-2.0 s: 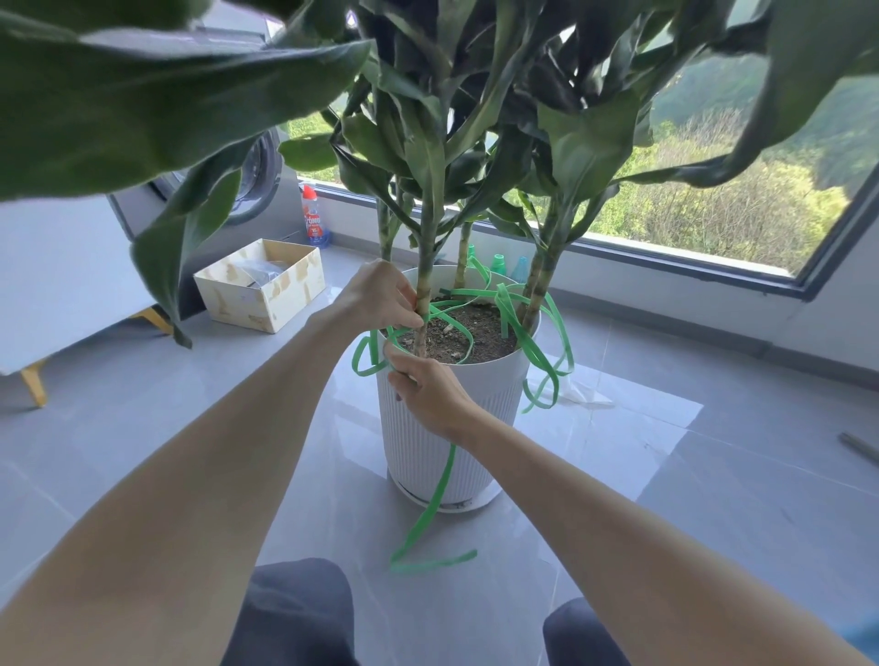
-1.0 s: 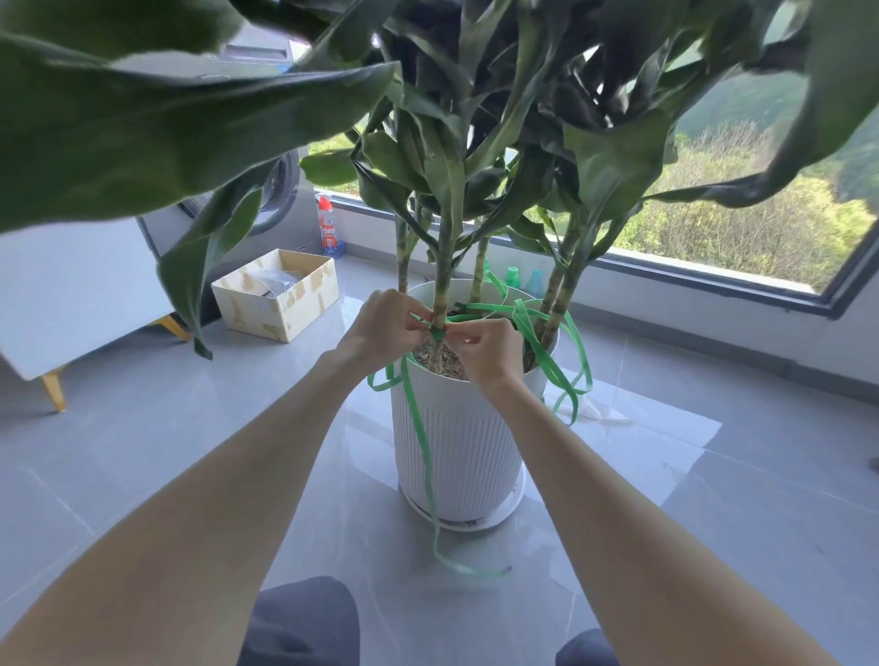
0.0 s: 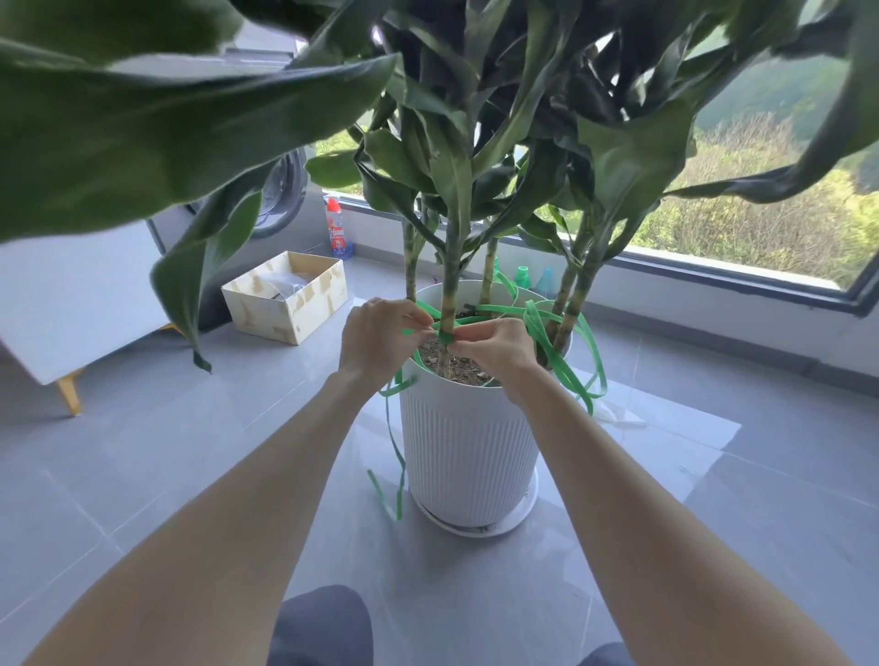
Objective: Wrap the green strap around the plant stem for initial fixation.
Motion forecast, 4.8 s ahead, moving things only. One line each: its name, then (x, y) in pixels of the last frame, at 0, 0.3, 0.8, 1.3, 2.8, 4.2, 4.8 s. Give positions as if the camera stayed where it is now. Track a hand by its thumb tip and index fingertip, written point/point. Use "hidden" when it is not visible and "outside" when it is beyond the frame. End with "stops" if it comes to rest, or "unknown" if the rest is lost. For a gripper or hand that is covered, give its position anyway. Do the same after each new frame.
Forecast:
green plastic strap: (398, 383) (402, 388) (397, 382) (396, 382) (418, 373) (410, 373) (464, 351)
left hand: (437, 333)/(430, 325) (430, 322)/(430, 313) (430, 321)/(429, 315) (434, 320)/(440, 313) (431, 339)/(456, 320) (438, 336)/(462, 334) (431, 334)/(465, 341)
right hand: (441, 345)/(447, 331) (440, 354)/(438, 338) (473, 359)/(441, 338) (492, 338)/(470, 323) (608, 338)/(590, 331) (542, 328)/(521, 332) (535, 330)/(513, 326)

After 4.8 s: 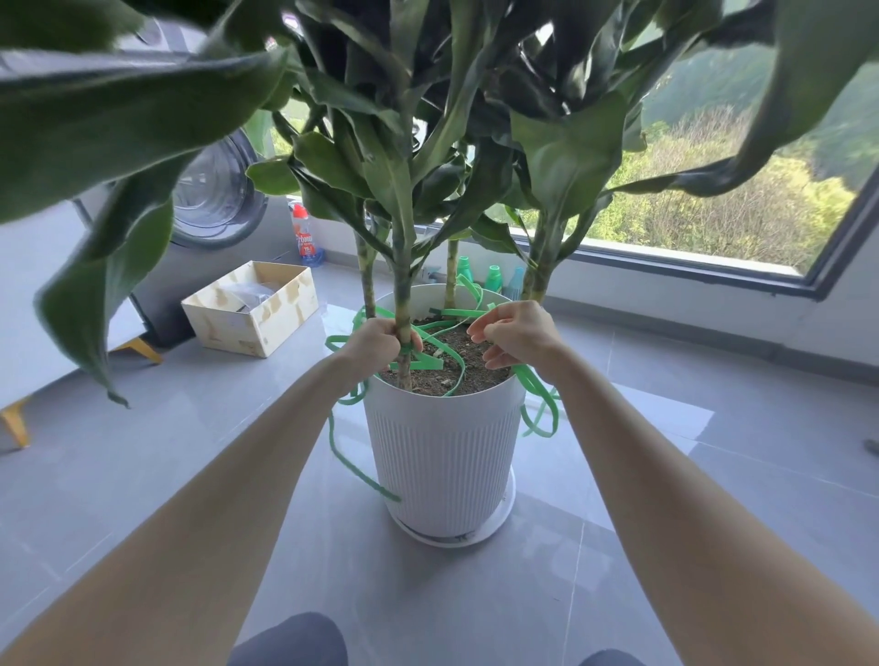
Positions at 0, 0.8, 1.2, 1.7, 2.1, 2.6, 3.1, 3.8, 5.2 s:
green plastic strap: (420, 361) (438, 352) (445, 347) (447, 340) (450, 341) (458, 353) (460, 359) (462, 352) (460, 332)
left hand: (386, 345)/(420, 351) (389, 348)/(424, 337) (388, 349)/(419, 336) (386, 353)/(415, 338) (388, 346)/(416, 338) (398, 352)/(417, 342) (401, 352)/(423, 344) (385, 351)/(416, 336) (473, 363)/(472, 365)
right hand: (494, 335)/(471, 333) (467, 341)/(488, 367) (473, 318)/(507, 355) (486, 316)/(531, 343) (508, 296)/(530, 333) (554, 390)/(555, 372) (515, 392)/(539, 396) (548, 356)/(546, 370) (530, 327)/(531, 326)

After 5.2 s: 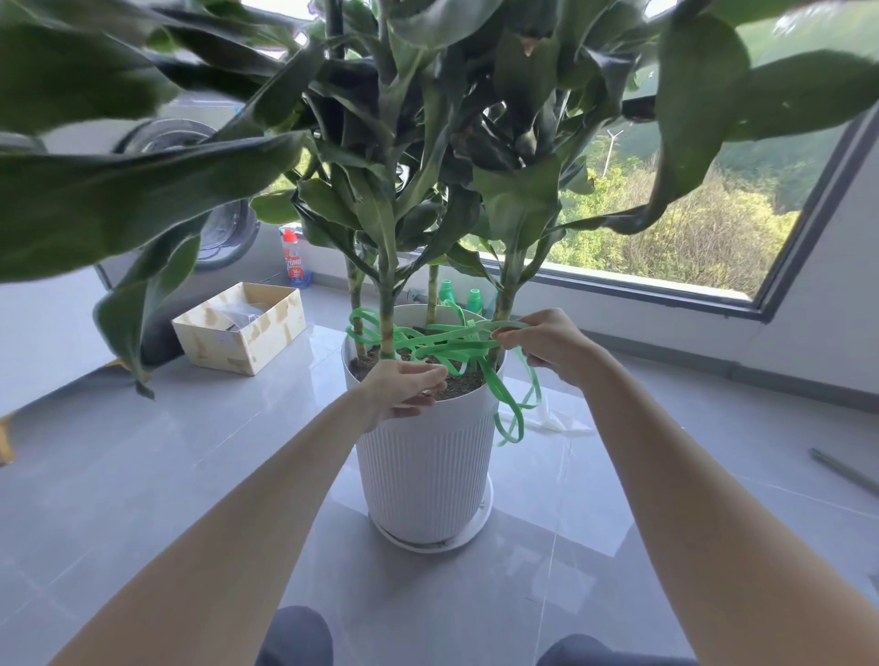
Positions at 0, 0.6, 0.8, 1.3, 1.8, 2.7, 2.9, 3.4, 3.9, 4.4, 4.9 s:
left hand: (448, 370)/(448, 373) (470, 352)/(465, 356) (478, 354)/(471, 353) (476, 344)/(470, 342) (473, 345)/(464, 346) (448, 385)/(446, 385) (441, 389)/(438, 393) (431, 398)/(432, 406) (447, 357)/(437, 370) (424, 380)/(420, 371) (432, 355)/(437, 359)
right hand: (497, 339)/(498, 339) (494, 353)/(488, 345) (494, 350)/(490, 345) (493, 350)/(488, 345) (491, 351)/(489, 344) (487, 303)/(487, 303) (492, 291)/(497, 291) (503, 262)/(504, 258) (515, 285)/(520, 282) (542, 281)/(543, 267) (527, 291)/(527, 277)

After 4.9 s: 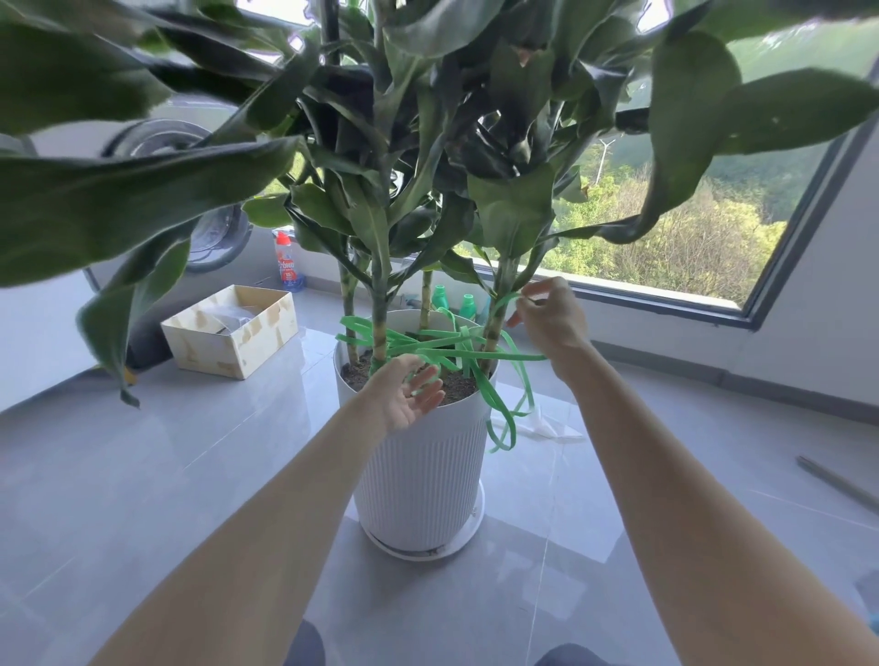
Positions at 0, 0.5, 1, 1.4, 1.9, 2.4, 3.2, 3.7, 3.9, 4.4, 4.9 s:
green plastic strap: (439, 347) (435, 350) (420, 348) (414, 350) (420, 346) (435, 341) (435, 337) (442, 336) (450, 341) (499, 373) (497, 353)
left hand: (424, 362)/(430, 366) (407, 353)/(416, 365) (407, 353)/(411, 364) (408, 361)/(412, 368) (409, 366)/(413, 373) (404, 392)/(406, 388) (382, 361)/(380, 350) (384, 357)/(373, 356) (391, 345)/(371, 349) (490, 380)/(490, 384) (457, 380)/(453, 338)
right hand: (520, 299)/(520, 285) (473, 357)/(476, 331) (447, 362)/(448, 348) (445, 327)/(431, 338) (491, 307)/(476, 303) (486, 403)/(486, 391) (509, 362)/(501, 379) (532, 351)/(516, 361) (550, 344)/(535, 349) (528, 373)/(518, 388) (538, 355)/(526, 373)

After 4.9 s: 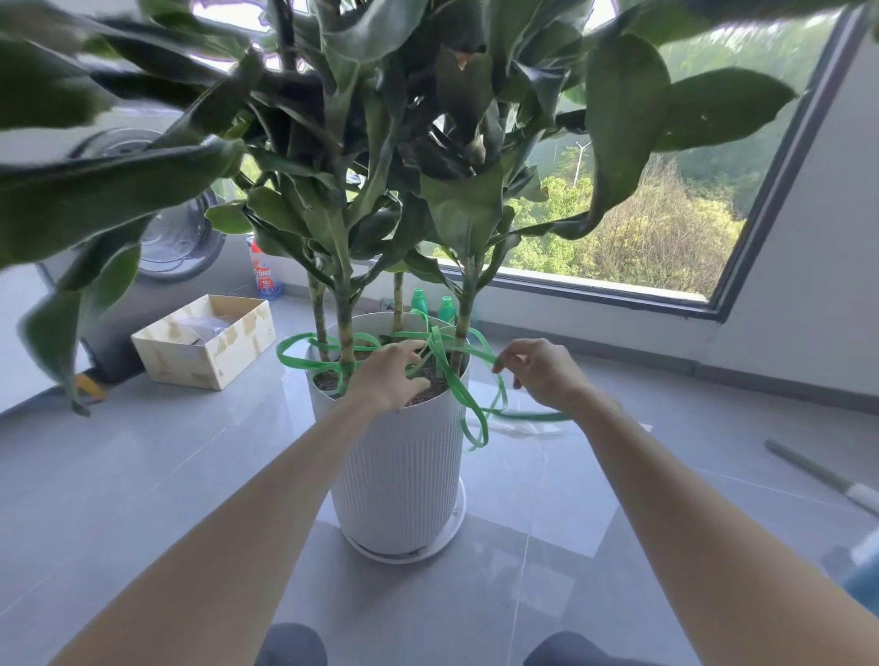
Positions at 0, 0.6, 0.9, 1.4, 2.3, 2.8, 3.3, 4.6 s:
green plastic strap: (464, 350) (439, 345) (440, 349) (446, 361) (447, 350) (440, 342) (447, 336) (445, 344)
left hand: (426, 378)/(422, 338) (371, 359)/(376, 341) (412, 351)/(406, 294) (428, 354)/(426, 364) (436, 342)/(446, 331) (414, 334)/(408, 334) (415, 329)/(414, 331) (373, 361)/(383, 352)
right hand: (503, 350)/(492, 369) (497, 363)/(480, 380) (474, 374)/(460, 390) (462, 366)/(458, 379) (453, 348)/(456, 352) (469, 333)/(472, 341) (482, 335)/(476, 330) (525, 437)/(521, 458)

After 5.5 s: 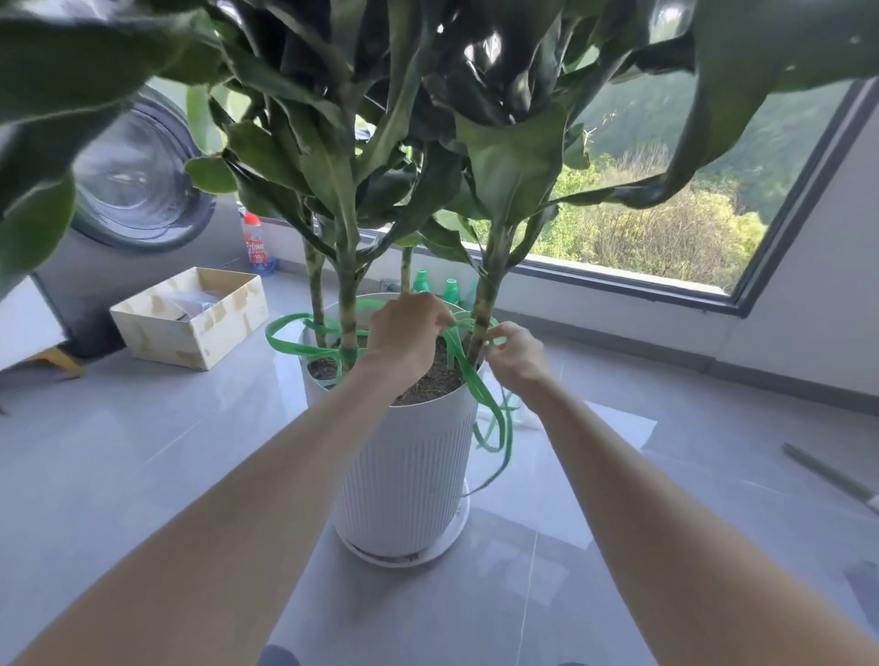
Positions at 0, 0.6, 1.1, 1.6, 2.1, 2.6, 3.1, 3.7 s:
green plastic strap: (464, 332) (491, 353) (478, 335) (473, 335) (471, 333) (469, 334) (460, 333) (480, 343)
left hand: (436, 316)/(453, 314) (420, 341)/(421, 321) (438, 332)/(446, 329) (439, 335)/(450, 326) (443, 327)/(451, 322) (439, 327)/(447, 323) (430, 321)/(437, 308) (519, 293)/(495, 301)
right hand: (491, 343)/(483, 335) (549, 381)/(536, 388) (508, 351)/(493, 328) (506, 340)/(502, 353) (508, 339)/(503, 361) (512, 342)/(512, 368) (511, 352)/(506, 375) (499, 342)/(492, 356)

